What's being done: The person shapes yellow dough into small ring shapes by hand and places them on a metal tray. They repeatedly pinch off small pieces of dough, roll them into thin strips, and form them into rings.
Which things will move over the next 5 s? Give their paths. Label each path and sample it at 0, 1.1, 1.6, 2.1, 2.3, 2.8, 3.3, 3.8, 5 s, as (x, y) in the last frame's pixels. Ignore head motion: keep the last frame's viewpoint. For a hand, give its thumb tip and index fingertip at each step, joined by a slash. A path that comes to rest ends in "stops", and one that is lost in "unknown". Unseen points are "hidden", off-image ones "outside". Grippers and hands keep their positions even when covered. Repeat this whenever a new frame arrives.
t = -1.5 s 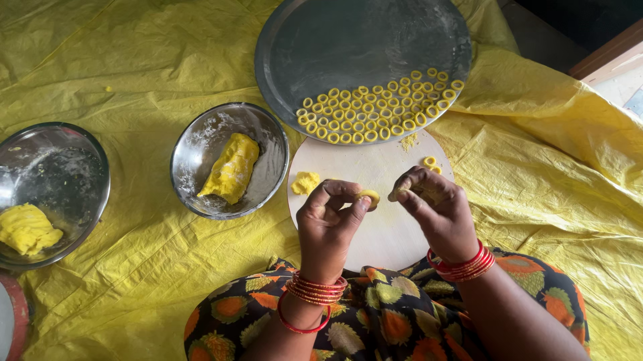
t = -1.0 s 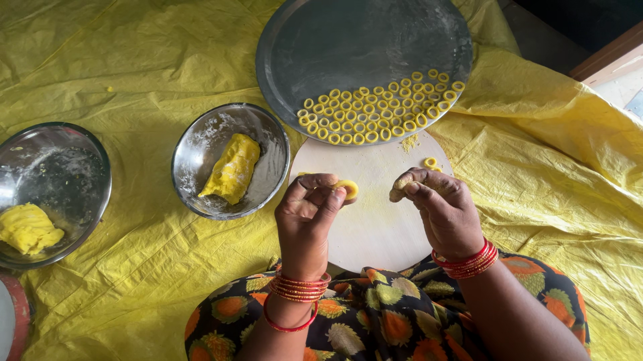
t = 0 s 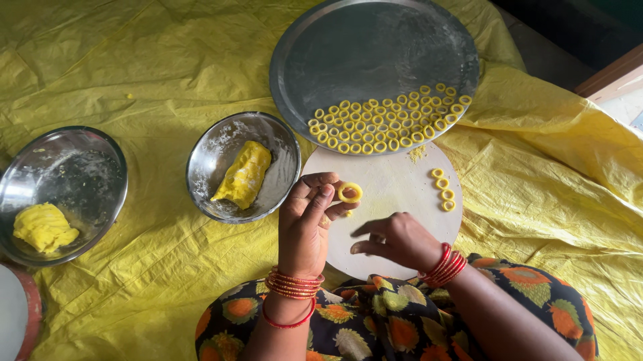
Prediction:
yellow dough ring: (350, 193) (389, 183) (338, 137) (310, 115) (311, 116) (316, 125) stops
yellow dough ring: (437, 172) (437, 172) (437, 172) (437, 172) (437, 172) (437, 172) (437, 172) (437, 176) (337, 118)
left hand: (326, 189)/(332, 180) (265, 170)/(258, 154) (243, 171)/(243, 159) (265, 165)/(269, 156) (266, 165)/(270, 156) (262, 167)/(265, 159) (277, 169)/(278, 161) (276, 168)/(278, 161) (285, 165)/(291, 157)
right hand: (362, 251)/(362, 239) (391, 191)/(395, 182) (337, 145)/(338, 136) (321, 118)/(317, 114) (324, 122)/(318, 119) (378, 128)/(377, 122) (458, 188)/(457, 182) (449, 181)/(454, 175) (349, 115)/(343, 108)

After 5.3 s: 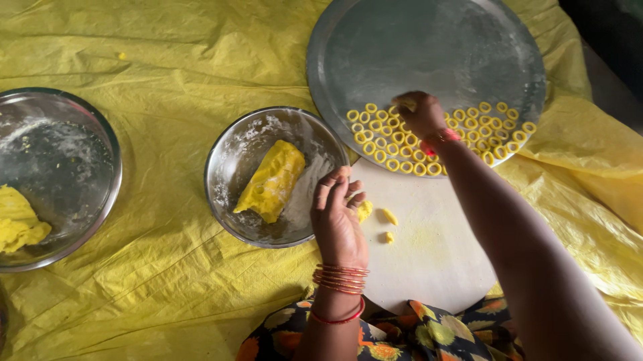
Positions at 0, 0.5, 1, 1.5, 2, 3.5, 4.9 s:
yellow dough ring: (491, 209) (491, 209) (482, 192) (397, 95) (379, 98) (379, 104) (379, 104)
yellow dough ring: (493, 224) (493, 224) (493, 224) hidden hidden (499, 231) (398, 100)
left hand: (340, 179)/(345, 170) (338, 181)/(339, 171) (348, 178)/(349, 168) (352, 174)/(357, 167) (356, 173)/(362, 164) (354, 187)/(354, 178) (359, 178)/(364, 170)
right hand: (399, 107)/(396, 99) (489, 208)/(489, 201) (484, 191)/(484, 185) (390, 98)/(394, 92) (383, 98)/(385, 93) (496, 231)/(496, 223) (403, 99)/(404, 94)

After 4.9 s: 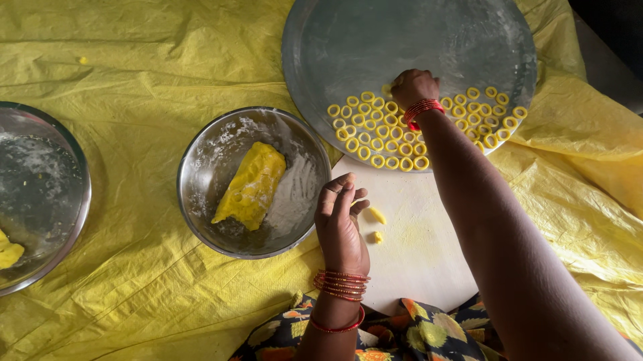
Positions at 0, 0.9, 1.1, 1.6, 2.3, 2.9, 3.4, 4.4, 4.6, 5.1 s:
yellow dough ring: (488, 235) (488, 235) (488, 235) (481, 229) (467, 113) (420, 94) (419, 96) (400, 91) stops
right hand: (394, 88)/(395, 83) (395, 92)/(403, 88) (418, 97)/(424, 91) (484, 227)/(479, 217) (446, 119)/(451, 114) (423, 86)/(425, 87) (425, 92)/(429, 86) (407, 88)/(399, 81) (407, 90)/(402, 84) (414, 100)/(419, 95)

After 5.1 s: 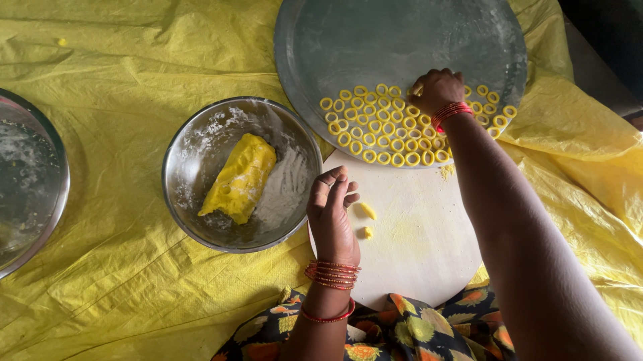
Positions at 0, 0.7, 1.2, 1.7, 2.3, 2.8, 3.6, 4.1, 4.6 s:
small piece of yellow dough: (368, 233) (368, 233) (368, 233) (368, 233) (368, 233) (371, 221) (395, 217) (451, 251) (429, 295)
left hand: (342, 177)/(346, 172) (342, 175)/(346, 169) (331, 173)/(334, 167) (337, 186)/(334, 182) (402, 274)/(397, 272) (362, 199)/(345, 197) (376, 194)/(368, 191) (406, 208)/(398, 184) (358, 209)/(365, 170)
right hand: (409, 101)/(415, 96) (412, 103)/(411, 95) (456, 157)/(456, 148) (470, 223)/(466, 212) (461, 193)/(459, 185) (443, 195)/(441, 188) (421, 209)/(419, 200) (426, 229)/(427, 211) (398, 267)/(392, 247)

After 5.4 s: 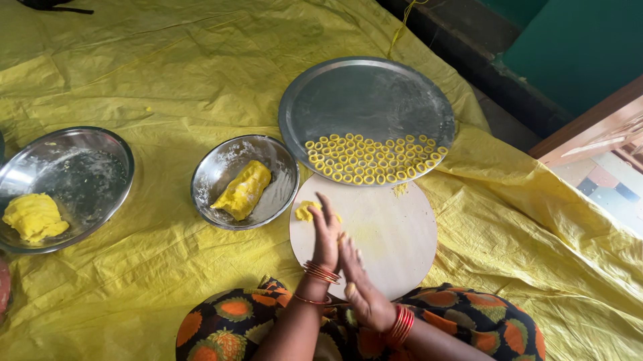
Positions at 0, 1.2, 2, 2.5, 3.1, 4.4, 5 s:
small piece of yellow dough: (339, 241) hidden hidden (319, 235) (308, 240) (313, 227) (317, 228)
left hand: (307, 208)/(321, 191) (309, 208)/(325, 187) (302, 213)/(339, 194) (284, 210)/(327, 179) (280, 211)/(317, 179) (288, 212)/(328, 181) (293, 209)/(335, 180)
right hand: (348, 288)/(346, 246) (344, 281)/(344, 233) (343, 278)/(341, 228) (359, 283)/(364, 223) (337, 311)/(339, 246) (364, 266)/(351, 221) (348, 271)/(351, 217)

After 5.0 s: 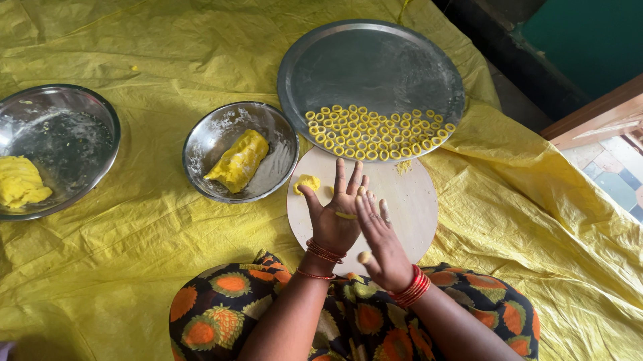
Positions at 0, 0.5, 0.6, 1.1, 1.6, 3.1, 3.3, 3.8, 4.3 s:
small piece of yellow dough: (345, 216) (345, 215) (347, 215) (348, 216) (351, 212) (352, 207) (333, 218) (335, 222) (326, 227)
left hand: (298, 187)/(343, 158) (307, 188)/(346, 161) (309, 190)/(349, 164) (308, 192)/(351, 164) (311, 190)/(356, 166) (314, 193)/(370, 177) (295, 192)/(345, 166) (286, 189)/(338, 159) (284, 189)/(326, 154)
right hand: (358, 255)/(361, 197) (342, 259)/(352, 199) (343, 253)/(355, 194) (343, 251)/(355, 193) (346, 244)/(361, 186) (347, 247)/(362, 189) (341, 274)/(342, 217) (358, 281)/(354, 219) (343, 296)/(338, 228)

